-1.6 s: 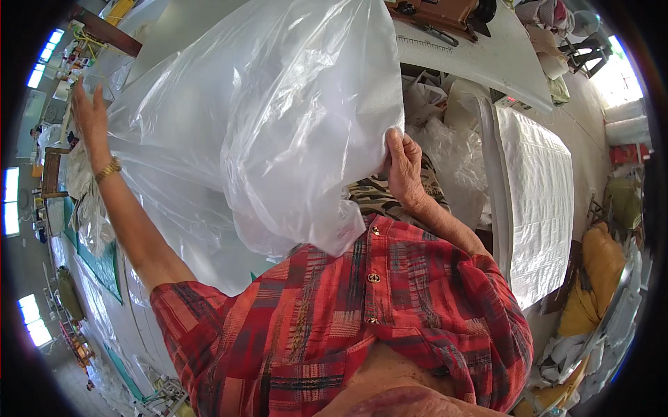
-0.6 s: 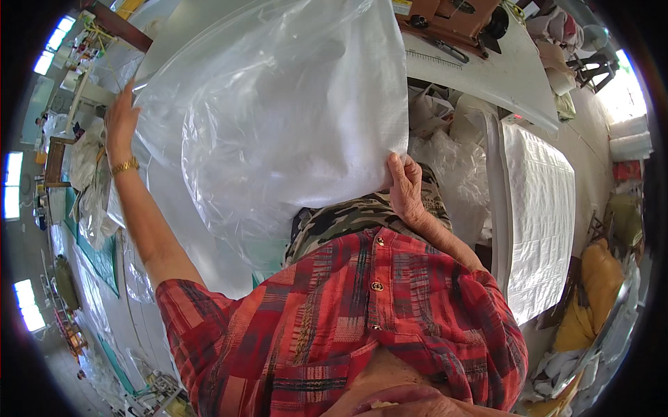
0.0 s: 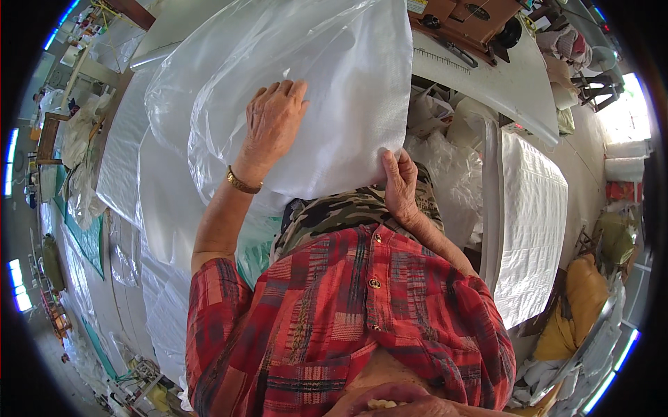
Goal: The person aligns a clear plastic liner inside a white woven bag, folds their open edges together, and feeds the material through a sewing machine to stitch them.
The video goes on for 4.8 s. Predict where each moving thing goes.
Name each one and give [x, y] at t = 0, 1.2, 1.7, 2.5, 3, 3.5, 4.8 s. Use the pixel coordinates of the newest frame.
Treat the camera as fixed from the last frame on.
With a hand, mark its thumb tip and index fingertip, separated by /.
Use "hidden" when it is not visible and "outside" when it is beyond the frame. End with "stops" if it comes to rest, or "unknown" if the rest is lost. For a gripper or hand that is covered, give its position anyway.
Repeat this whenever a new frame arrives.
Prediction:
clear plastic liner: [245, 99] [259, 123] [255, 122] [234, 102] [269, 112] [284, 74] [307, 41]
white woven bag: [339, 109] [334, 101] [321, 96] [298, 73] [333, 97] [338, 75] [329, 45]
left hand: [308, 107]/[304, 80] [352, 147]/[350, 143] [343, 146]/[343, 140] [317, 135]/[322, 110] [348, 138]/[356, 126] [349, 141]/[357, 131] [380, 12]/[382, 7]
right hand: [387, 154]/[376, 147] [348, 171]/[352, 166] [330, 186]/[342, 183] [285, 139]/[279, 129] [401, 39]/[386, 46] outside/[386, 1] outside/[379, 13]

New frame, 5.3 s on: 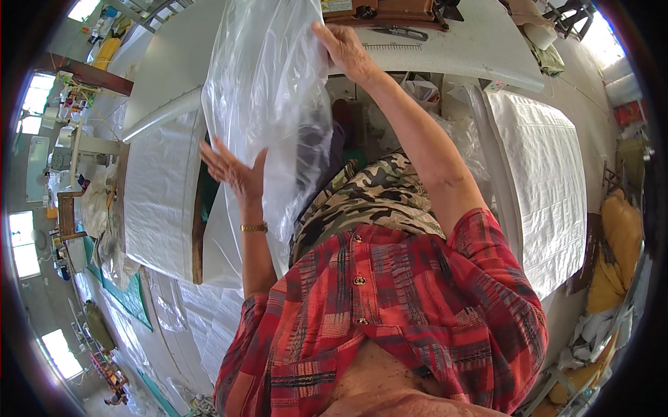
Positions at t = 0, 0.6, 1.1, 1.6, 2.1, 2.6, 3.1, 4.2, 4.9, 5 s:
clear plastic liner: [266, 104] [261, 102] [264, 111] [253, 121] [262, 117] [267, 114] [264, 130] [264, 155] [248, 119] [242, 122]
white woven bag: [271, 94] [271, 112] [321, 134] [335, 136] [335, 136] [335, 136] [335, 136] [298, 145] [264, 123] [260, 120]
left hand: [265, 151]/[214, 137] [285, 181]/[264, 166] [230, 187]/[222, 186] [272, 148]/[277, 133] [307, 139]/[301, 130] [291, 133]/[288, 126] [324, 148]/[313, 143] [327, 163]/[327, 161] [286, 172]/[278, 144] [284, 173]/[277, 145]
right hand: [310, 33]/[310, 52] [296, 134]/[291, 135] [374, 137]/[368, 146] [310, 164]/[312, 147] [301, 158]/[306, 163] [302, 140]/[304, 146] [309, 181]/[319, 178] [333, 192]/[345, 186] [274, 201]/[270, 192] [272, 207]/[267, 197]

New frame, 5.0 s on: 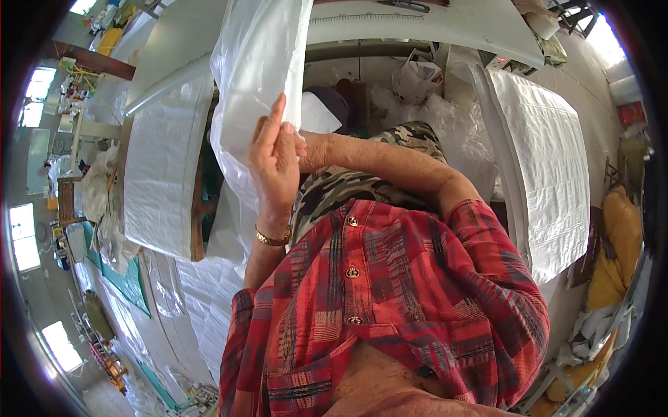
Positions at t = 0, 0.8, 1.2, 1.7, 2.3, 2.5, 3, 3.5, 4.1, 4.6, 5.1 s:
clear plastic liner: [248, 78] [265, 42] [265, 33] [258, 34] [265, 79] [272, 77] [266, 64] [263, 62] [181, 76] [213, 73] [241, 96]
white woven bag: [268, 68] [296, 55] [291, 20] [296, 43] [281, 75] [290, 72] [287, 67] [283, 47] [202, 107] [256, 103] [300, 103]
left hand: [289, 123]/[283, 95] [326, 108]/[330, 95] [317, 46]/[321, 37] outside [283, 169]/[234, 156] [290, 176]/[273, 161] [248, 159]/[245, 154] [293, 149]/[288, 135] [123, 145]/[101, 149] [178, 154]/[171, 146] [210, 182]/[192, 169]
right hand: [275, 167]/[270, 159] outside/[322, 5] outside/[320, 6] outside [311, 63]/[312, 67] [317, 115]/[324, 112] [320, 64]/[308, 52] [301, 60]/[304, 64] outside [291, 57]/[300, 35] [360, 78]/[367, 64]

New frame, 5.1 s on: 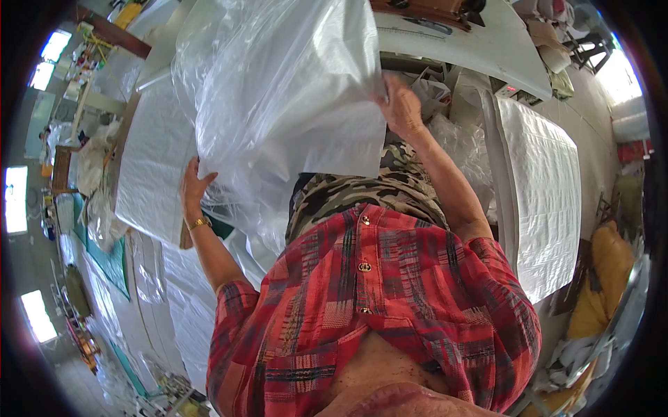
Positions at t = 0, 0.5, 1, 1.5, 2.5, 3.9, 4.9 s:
clear plastic liner: [256, 89] [240, 87] [242, 107] [249, 111] [254, 116] [253, 58] [274, 34]
white woven bag: [318, 104] [334, 93] [334, 93] [345, 109] [320, 92] [315, 60] [335, 48]
left hand: [211, 170]/[195, 156] [264, 99]/[268, 87] [313, 102]/[306, 98] [328, 102]/[330, 103] [335, 118]/[338, 113] [342, 120]/[347, 105] [346, 5]/[346, 2]
right hand: [375, 89]/[384, 77] [288, 101]/[287, 105] [302, 130]/[302, 121] [366, 104]/[369, 101] [331, 158]/[347, 160] [349, 7]/[349, 24] outside/[348, 7]

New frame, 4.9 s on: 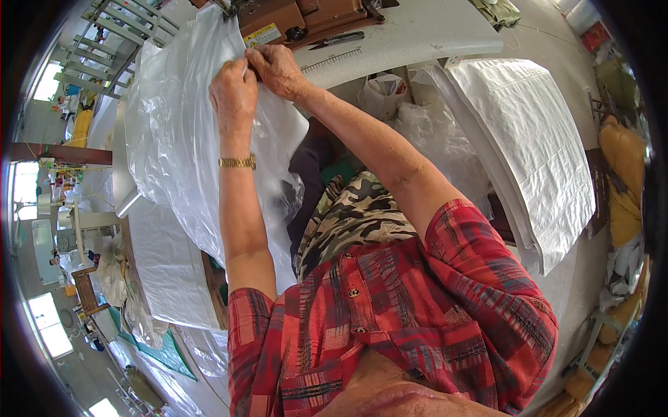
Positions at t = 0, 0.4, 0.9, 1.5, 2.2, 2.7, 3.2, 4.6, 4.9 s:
clear plastic liner: [198, 136] [195, 152] [211, 169] [209, 191] [210, 183] [211, 179] [212, 185] [240, 185] [238, 176]
white woven bag: [256, 125] [249, 131] [280, 125] [285, 142] [315, 125] stops
left hand: [246, 68]/[245, 64] [251, 90]/[238, 76] [284, 164]/[275, 163] [275, 175]/[264, 180] [274, 168]/[259, 165] [281, 136]/[285, 142] [308, 160]/[277, 137] [313, 159]/[304, 155] [315, 155]/[307, 152]
right hand: [246, 52]/[252, 65] [245, 50]/[257, 66] [305, 99]/[294, 108] [316, 106]/[325, 96] [295, 147]/[299, 147] [294, 159]/[297, 144] [313, 161]/[310, 154] [339, 157]/[334, 143] [324, 128]/[315, 119]

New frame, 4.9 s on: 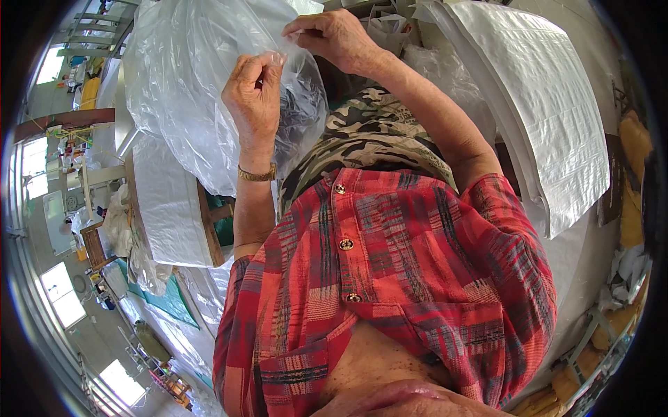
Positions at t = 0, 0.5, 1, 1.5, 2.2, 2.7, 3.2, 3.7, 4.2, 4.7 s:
clear plastic liner: [209, 83] [209, 82] [195, 96] [189, 97] [190, 90] [196, 101] [190, 97] [189, 97] [196, 96] [197, 103]
white woven bag: [277, 19] [277, 19] [271, 35] [275, 24] [227, 34] [226, 43] [236, 43] [224, 41] [234, 38] [247, 43]
left hand: [282, 60]/[274, 57] [288, 61]/[282, 60] [220, 61]/[216, 60] [234, 67]/[225, 61] [254, 58]/[250, 51] [268, 61]/[261, 55] [255, 65]/[246, 66] [265, 66]/[257, 54] [260, 56]/[247, 57] [248, 66]/[234, 62]
right hand: [296, 39]/[288, 32] [276, 31]/[266, 29] [309, 20]/[309, 15] [323, 2]/[330, 13] [262, 50]/[265, 53] [272, 50]/[271, 58] [269, 46]/[257, 23] [265, 39]/[261, 30] [265, 23]/[263, 15] [278, 40]/[282, 35]

